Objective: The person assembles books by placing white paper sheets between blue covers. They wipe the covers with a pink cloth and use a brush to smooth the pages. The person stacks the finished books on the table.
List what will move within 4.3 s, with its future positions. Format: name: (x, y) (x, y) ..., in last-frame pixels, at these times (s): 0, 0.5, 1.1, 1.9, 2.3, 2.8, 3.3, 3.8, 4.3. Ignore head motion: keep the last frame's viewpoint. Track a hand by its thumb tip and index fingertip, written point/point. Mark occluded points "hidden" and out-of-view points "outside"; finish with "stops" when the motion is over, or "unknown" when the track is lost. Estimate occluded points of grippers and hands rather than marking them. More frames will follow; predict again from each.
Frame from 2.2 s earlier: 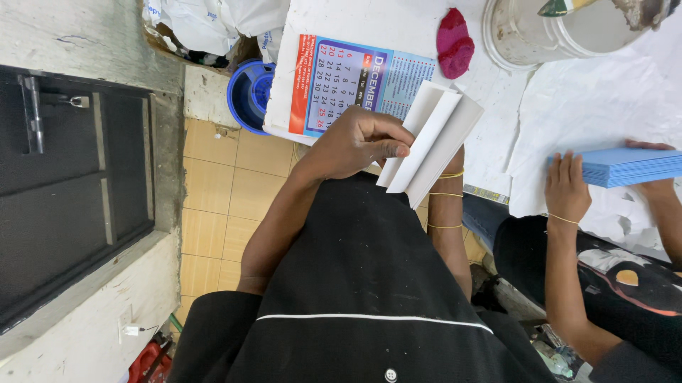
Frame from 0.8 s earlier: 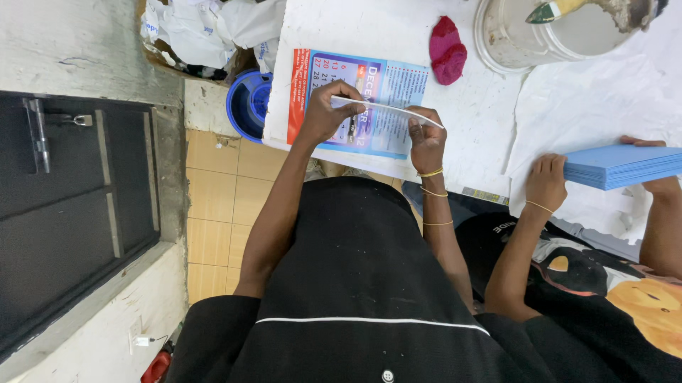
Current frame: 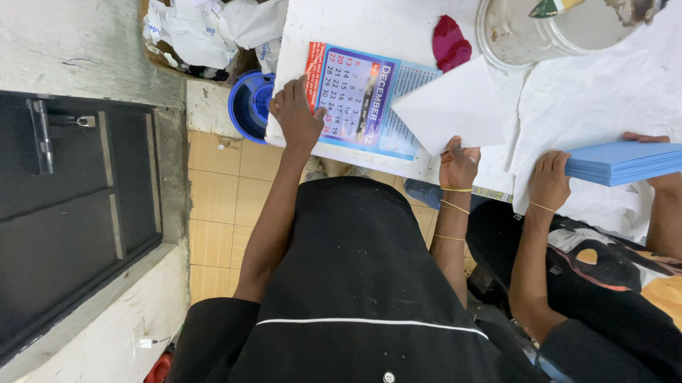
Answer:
stack of white paper sheets: (452, 107) (394, 115) (394, 109) (409, 118) (421, 128) (410, 140) (396, 134) (393, 140) (382, 126)
left hand: (325, 111)/(304, 78) (367, 111)/(369, 102) (375, 114)/(368, 105) (364, 103)/(371, 99) (378, 120)/(380, 112) (362, 123)/(364, 118) (349, 117)/(351, 113) (351, 116)/(350, 111) (335, 100)/(339, 97)
right hand: (456, 136)/(463, 125) (421, 128)/(421, 119) (418, 120)/(416, 117) (438, 130)/(441, 123) (448, 136)/(450, 137) (451, 146)/(445, 145) (441, 141)/(433, 133) (441, 148)/(425, 137) (429, 135)/(419, 137)

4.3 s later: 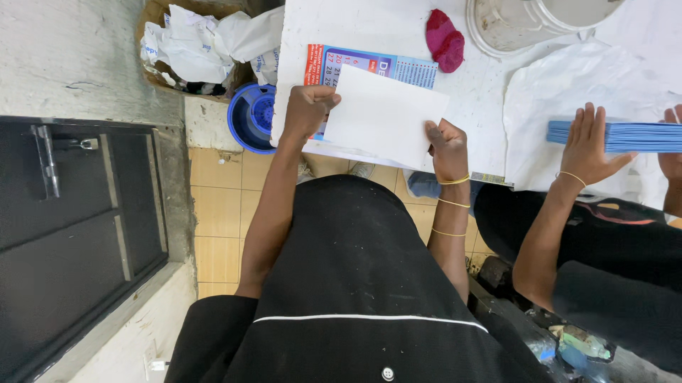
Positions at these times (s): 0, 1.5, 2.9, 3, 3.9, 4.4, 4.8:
stack of white paper sheets: (386, 117) (392, 99) (399, 87) (397, 89) (398, 97) stops
left hand: (338, 95)/(342, 92) (345, 97)/(352, 90) (354, 81)/(335, 92) (354, 82)/(352, 91) (379, 95)/(372, 90) (382, 98)/(372, 95) (381, 92)/(371, 82)
right hand: (432, 122)/(422, 126) (425, 111)/(418, 105) (434, 97)/(436, 89) (433, 99)/(434, 92) (422, 103)/(429, 97) (421, 102)/(421, 99) (418, 106)/(425, 95)

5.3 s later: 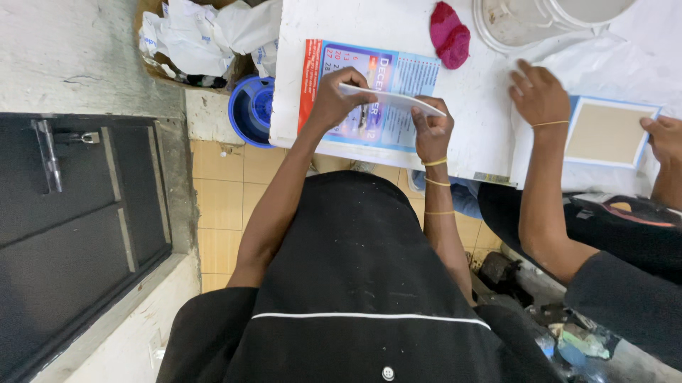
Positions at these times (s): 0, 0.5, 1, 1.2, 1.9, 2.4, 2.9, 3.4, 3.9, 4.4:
left hand: (380, 96)/(368, 92) (378, 92)/(372, 88) (376, 97)/(367, 93) (376, 94)/(367, 91) (375, 98)/(368, 88) (375, 93)/(367, 91) (352, 80)/(355, 76) (354, 83)/(353, 79) (332, 86)/(339, 86) (335, 92)/(342, 95)
right hand: (416, 104)/(416, 100) (418, 106)/(419, 101) (416, 104)/(416, 99) (414, 104)/(414, 99) (412, 104)/(421, 95) (410, 101)/(411, 96) (427, 113)/(432, 108) (424, 113)/(427, 112) (429, 122)/(420, 115) (420, 122)/(409, 122)

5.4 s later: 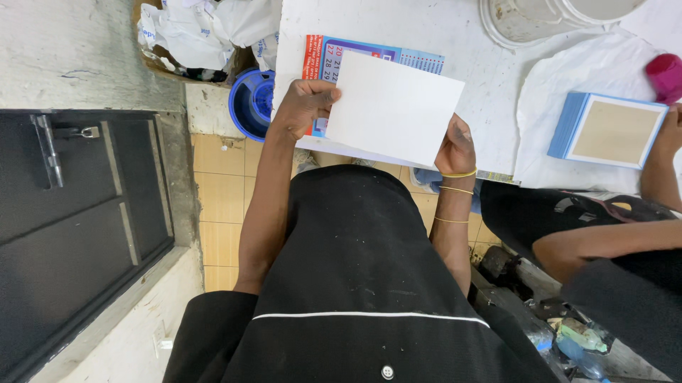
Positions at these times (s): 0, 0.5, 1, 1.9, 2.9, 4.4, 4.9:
stack of white paper sheets: (392, 109) (393, 109) (395, 105) (403, 96) (401, 86) (388, 99) (395, 86)
left hand: (344, 91)/(343, 91) (347, 93)/(346, 94) (344, 92)/(343, 91) (373, 90)/(371, 87) (368, 77)/(364, 69) (340, 82)/(336, 79) (345, 80)/(347, 75)
right hand: (453, 116)/(434, 101) (446, 118)/(430, 98) (451, 114)/(436, 100) (430, 105)/(430, 98) (424, 101)/(428, 96) (441, 111)/(427, 111) (432, 102)/(431, 91)

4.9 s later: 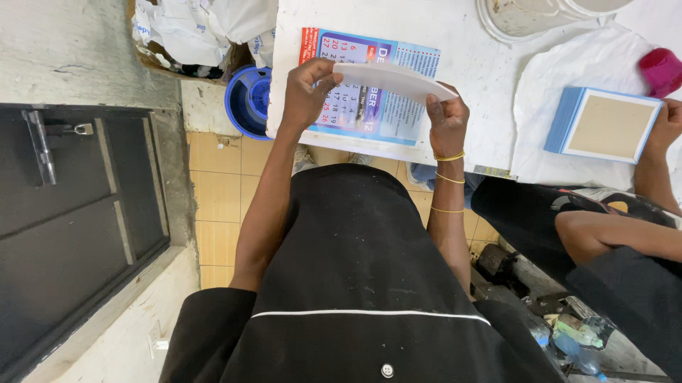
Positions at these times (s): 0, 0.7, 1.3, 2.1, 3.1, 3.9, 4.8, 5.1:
stack of white paper sheets: (392, 80) (388, 85) (388, 89) (390, 107) (384, 113) (384, 115) (391, 95) (390, 110)
left hand: (341, 73)/(343, 69) (364, 82)/(354, 73) (336, 82)/(339, 82) (342, 92)/(341, 91) (350, 93)/(350, 91) (348, 90)/(348, 90) (335, 86)/(336, 87) (355, 108)/(336, 62)
right hand: (429, 96)/(427, 84) (412, 97)/(414, 90) (423, 106)/(421, 100) (449, 114)/(429, 94) (434, 122)/(409, 94) (425, 133)/(411, 114) (438, 103)/(432, 100) (435, 110)/(442, 123)

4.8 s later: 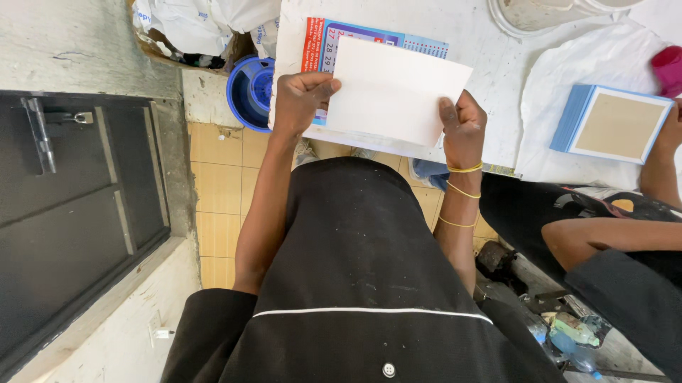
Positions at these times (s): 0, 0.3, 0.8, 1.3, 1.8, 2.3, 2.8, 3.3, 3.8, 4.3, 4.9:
stack of white paper sheets: (396, 91) (395, 107) (383, 65) (398, 89) (395, 89) (393, 81) (392, 85) (391, 86) (395, 79) (401, 77) (399, 100)
left hand: (339, 82)/(340, 82) (359, 105)/(341, 56) (354, 77)/(343, 100) (360, 80)/(367, 79) (376, 87)/(370, 80) (364, 60)/(361, 62) (364, 64)/(336, 64) (362, 65)/(336, 67) (372, 72)/(370, 69) (358, 64)/(361, 57) (351, 73)/(355, 75)
right hand: (444, 100)/(437, 97) (441, 108)/(447, 122) (451, 108)/(457, 85) (428, 100)/(431, 90) (418, 97)/(419, 90) (416, 95)/(420, 78) (420, 100)/(419, 86) (419, 101)/(417, 85) (420, 92)/(421, 85) (422, 95)/(436, 120) (451, 116)/(432, 96)

